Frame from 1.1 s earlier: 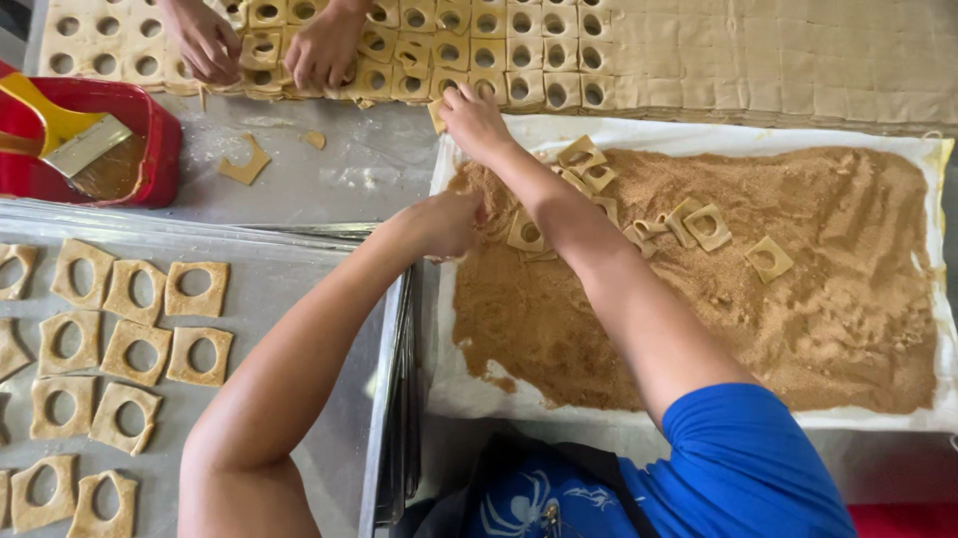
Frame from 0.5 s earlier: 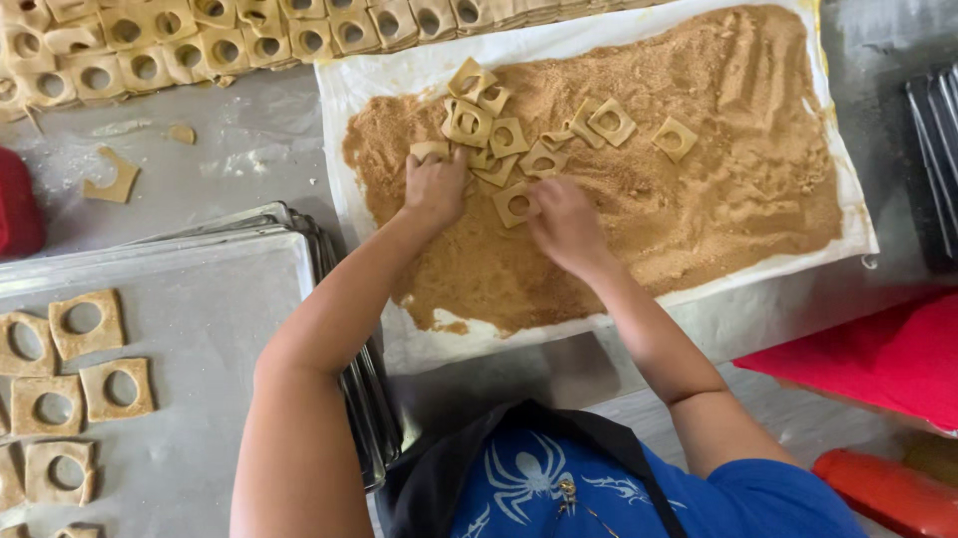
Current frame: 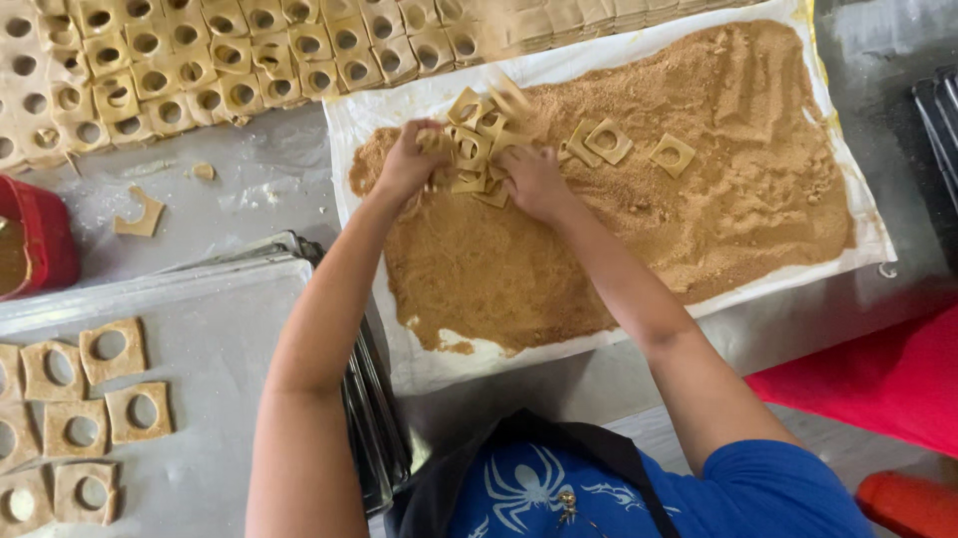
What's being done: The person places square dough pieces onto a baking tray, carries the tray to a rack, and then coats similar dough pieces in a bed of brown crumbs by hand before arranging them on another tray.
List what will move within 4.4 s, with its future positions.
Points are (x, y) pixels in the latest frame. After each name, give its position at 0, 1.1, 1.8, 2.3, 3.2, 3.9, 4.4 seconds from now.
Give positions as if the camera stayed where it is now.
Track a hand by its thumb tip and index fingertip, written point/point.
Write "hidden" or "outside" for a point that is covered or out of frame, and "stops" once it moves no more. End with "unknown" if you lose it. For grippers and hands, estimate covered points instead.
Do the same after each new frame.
stack of square dough pieces: (434, 146) (423, 229) (455, 269) (427, 140) (383, 230) (255, 299) (184, 361)
small stack of square dough pieces: hidden (535, 197) (533, 131) (527, 183) (494, 196) (324, 261) (361, 317)
left hand: (446, 162)/(439, 135) (443, 255)/(453, 233) (460, 255)/(465, 224) (446, 173)/(453, 130) (365, 245)/(380, 189) (239, 284)/(241, 258) (180, 361)/(167, 341)
right hand: (504, 169)/(502, 155) (512, 205)/(517, 189) (521, 159)/(522, 150) (519, 187)/(527, 176) (488, 217)/(497, 184) (322, 250)/(303, 237) (355, 309)/(339, 292)

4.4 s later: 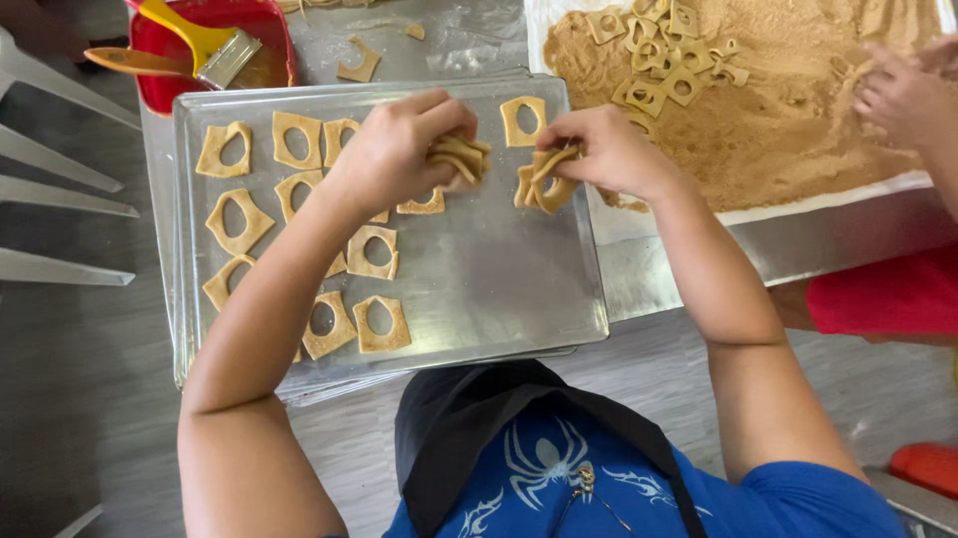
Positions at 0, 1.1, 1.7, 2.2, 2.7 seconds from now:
stack of square dough pieces: (458, 158) (462, 192) (426, 255) (433, 321) (526, 217)
small stack of square dough pieces: (548, 176) (529, 190) (480, 236) (488, 293) (482, 295)
left hand: (448, 164)/(460, 132) (453, 178)/(463, 160) (413, 234)/(423, 216) (424, 301)/(438, 279) (526, 223)/(547, 196)
right hand: (551, 163)/(541, 146) (525, 187)/(519, 165) (475, 224)/(470, 209) (488, 280)/(489, 262) (573, 247)/(577, 238)

